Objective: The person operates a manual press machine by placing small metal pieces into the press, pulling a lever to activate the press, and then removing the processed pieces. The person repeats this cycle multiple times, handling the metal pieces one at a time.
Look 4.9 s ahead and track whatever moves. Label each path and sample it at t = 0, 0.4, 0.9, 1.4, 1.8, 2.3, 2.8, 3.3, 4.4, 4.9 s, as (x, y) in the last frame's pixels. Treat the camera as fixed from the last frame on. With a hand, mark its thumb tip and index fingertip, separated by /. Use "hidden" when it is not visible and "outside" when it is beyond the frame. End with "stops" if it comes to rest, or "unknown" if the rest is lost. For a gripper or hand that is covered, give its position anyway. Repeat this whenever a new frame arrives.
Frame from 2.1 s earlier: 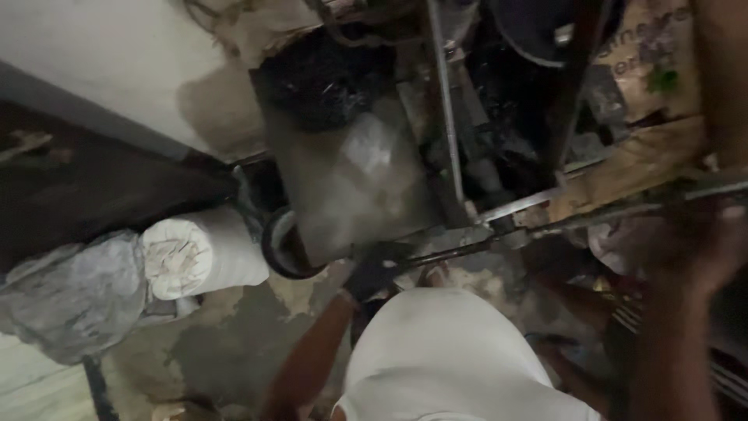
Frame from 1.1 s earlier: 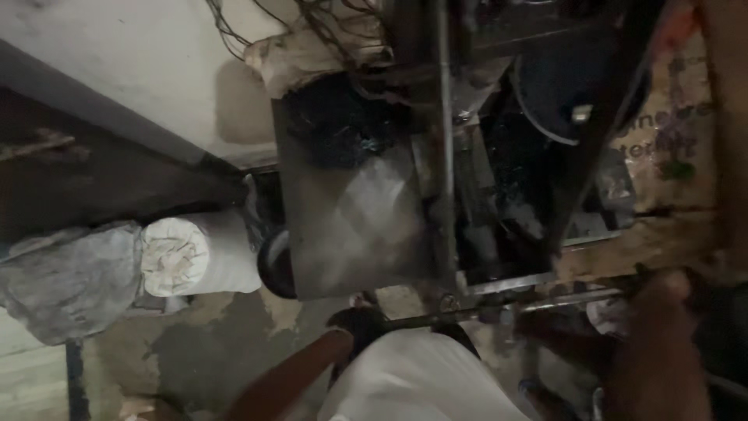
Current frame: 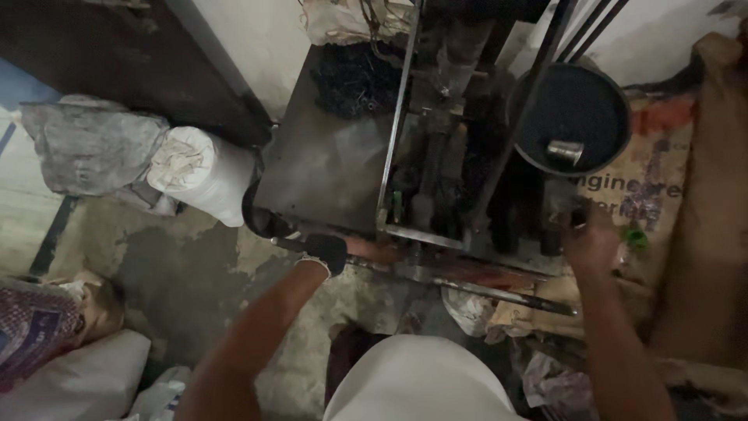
short black control lever: (579, 219) (577, 187) (573, 193) (577, 199) (576, 199) (581, 197) (581, 198) (584, 200) (601, 210) (586, 254)
left hand: (338, 255)/(336, 255) (342, 255)/(340, 252) (354, 270)/(343, 262) (351, 268)/(342, 263) (354, 268)/(348, 256) (352, 267)/(337, 266) (350, 267)/(337, 266) (355, 270)/(338, 266) (354, 267)/(348, 263) (350, 264)/(346, 256)
right hand: (569, 212)/(580, 198) (565, 185)/(577, 175) (567, 186)/(574, 179) (566, 188)/(576, 179) (566, 189)/(576, 182) (573, 184)/(580, 175) (573, 187)/(580, 179) (576, 188)/(581, 178) (611, 185)/(614, 179) (576, 252)/(584, 250)

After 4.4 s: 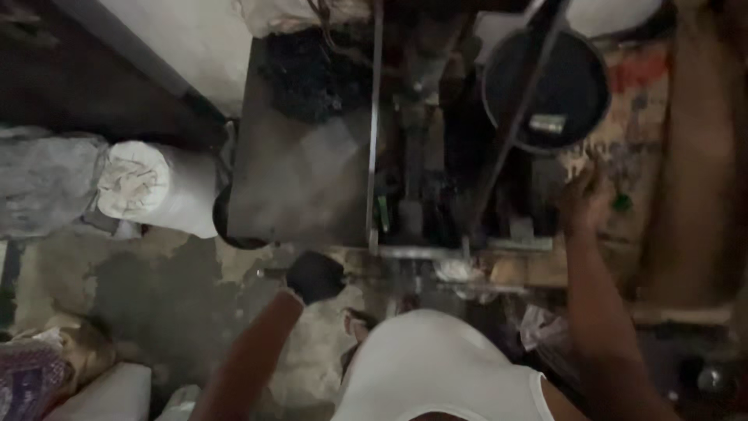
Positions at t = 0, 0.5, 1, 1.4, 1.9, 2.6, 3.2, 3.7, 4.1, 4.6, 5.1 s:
long metal crossbar handle: (411, 284) (413, 264) (428, 268) (430, 272) (419, 288) (426, 283) (446, 297) (455, 296) (440, 299) (455, 299) (410, 295)
short black control lever: (579, 187) (566, 228) (570, 234) (574, 232) hidden hidden hidden hidden hidden (556, 227) (556, 227)
left hand: (342, 283)/(335, 279) (337, 279)/(332, 271) (342, 281)/(335, 269) (306, 278)/(298, 269) (304, 278)/(296, 273) (301, 279)/(295, 273) (303, 285)/(295, 283) (352, 285)/(356, 275) (290, 245)/(297, 240) (290, 245)/(297, 241) (291, 237)/(298, 232)
right hand: (587, 165)/(589, 156) (557, 228)/(564, 225) (570, 225)/(565, 224) (575, 226)/(576, 218) (489, 116)/(484, 111) (610, 85)/(593, 77) (612, 277)/(601, 267) unknown

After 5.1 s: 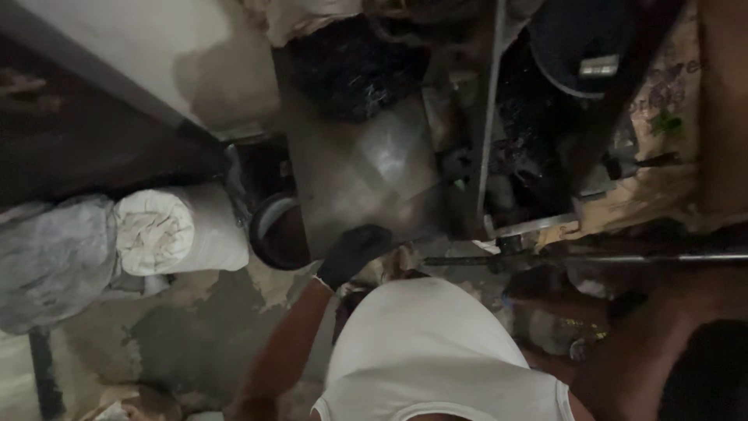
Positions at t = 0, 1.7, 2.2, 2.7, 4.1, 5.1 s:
small metal mold block: hidden (371, 195) (373, 203) (373, 203) (397, 207) (366, 217)
left hand: (385, 242)/(387, 234) (361, 212)/(342, 184) (378, 225)/(356, 195) (374, 226)/(359, 193) (401, 220)/(394, 179) (365, 256)/(345, 210)
right hand: outside (527, 49)/(527, 49) unknown

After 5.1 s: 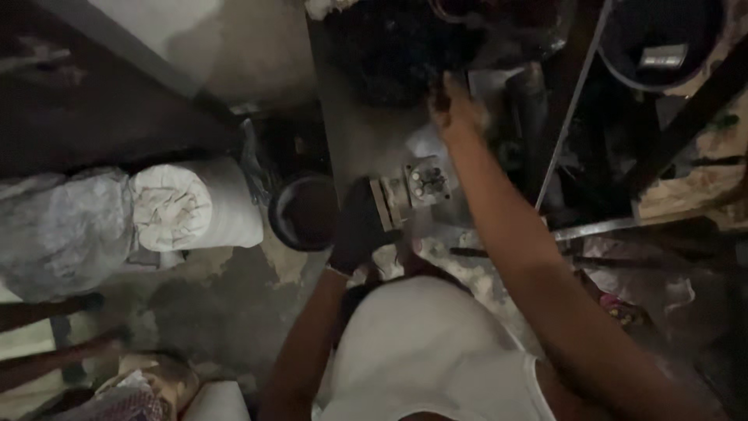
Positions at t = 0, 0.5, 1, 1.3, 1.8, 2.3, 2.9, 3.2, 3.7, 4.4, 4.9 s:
small metal mold block: (403, 196) (407, 190) (403, 198) (417, 195) (431, 173) (497, 73) (498, 64) (504, 65) (509, 67) (534, 58) (534, 58)
left hand: (400, 237)/(382, 188) (405, 227)/(380, 179) (395, 217)/(389, 181) (402, 210)/(403, 181) (435, 188)/(427, 169) (495, 102)/(477, 89) (477, 72)/(471, 51) (497, 75)/(476, 67) (498, 94)/(501, 73) (381, 227)/(380, 213) (394, 231)/(391, 218)
right hand: (448, 79)/(448, 83) (443, 181)/(437, 148) (439, 220)/(420, 169) (421, 219)/(418, 166) (553, 213)/(563, 196) (572, 181)/(584, 165) (565, 179)/(570, 170) (576, 177)/(579, 174) (593, 166)/(596, 162) (623, 241)/(638, 225) (578, 267)/(563, 262)

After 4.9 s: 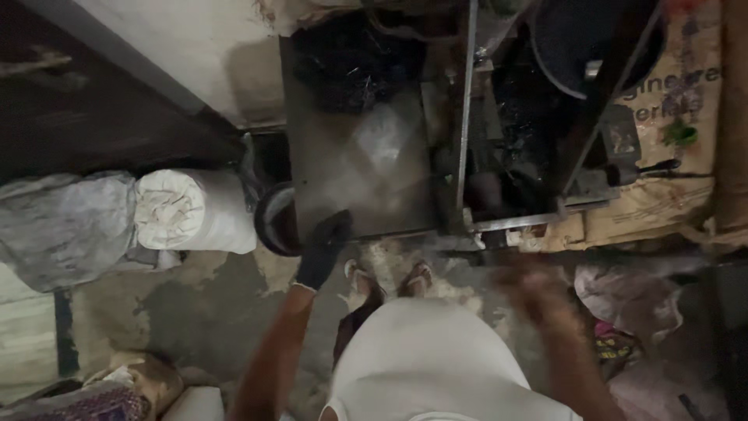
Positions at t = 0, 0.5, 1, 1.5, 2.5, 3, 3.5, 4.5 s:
long metal crossbar handle: (503, 257) (497, 264) (486, 262) (492, 254) (469, 241) (475, 251) (477, 252) (481, 254)
short black control lever: (659, 167) (659, 167) (659, 167) (659, 167) (657, 122) (646, 116) (656, 116) (658, 115)
left hand: (349, 232)/(348, 220) (413, 285)/(414, 272) (378, 287)/(370, 279) (391, 278)/(377, 274) (403, 263)/(394, 262) (421, 274)/(402, 269) (421, 271)/(404, 270) (426, 271)/(407, 274)
right hand: (523, 276)/(513, 271) (720, 256)/(698, 243) (672, 236)/(646, 229) (684, 213)/(642, 200) (634, 124)/(642, 100) (638, 107)/(635, 97) (647, 103)/(646, 95) (648, 104)/(647, 95)

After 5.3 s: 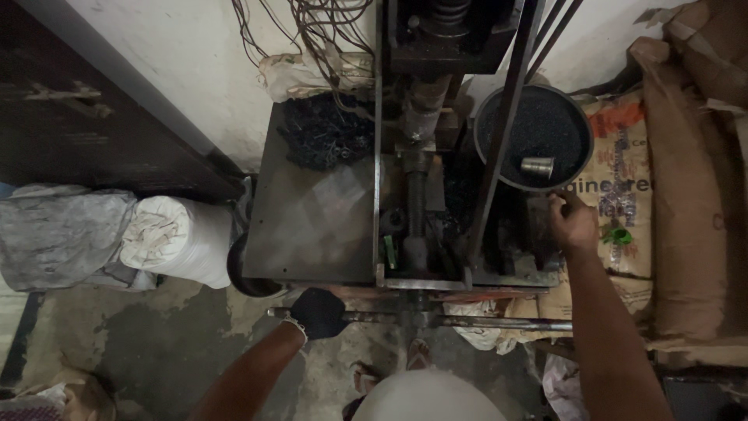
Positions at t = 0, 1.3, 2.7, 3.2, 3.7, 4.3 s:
short black control lever: (563, 210) (575, 217) (568, 274) (575, 270) (574, 267) (582, 252)
right hand: (554, 197)/(557, 191) (579, 201)/(578, 193) (569, 263)/(565, 254) (584, 260)/(573, 256) (584, 260)/(574, 255) (576, 214)/(583, 213)

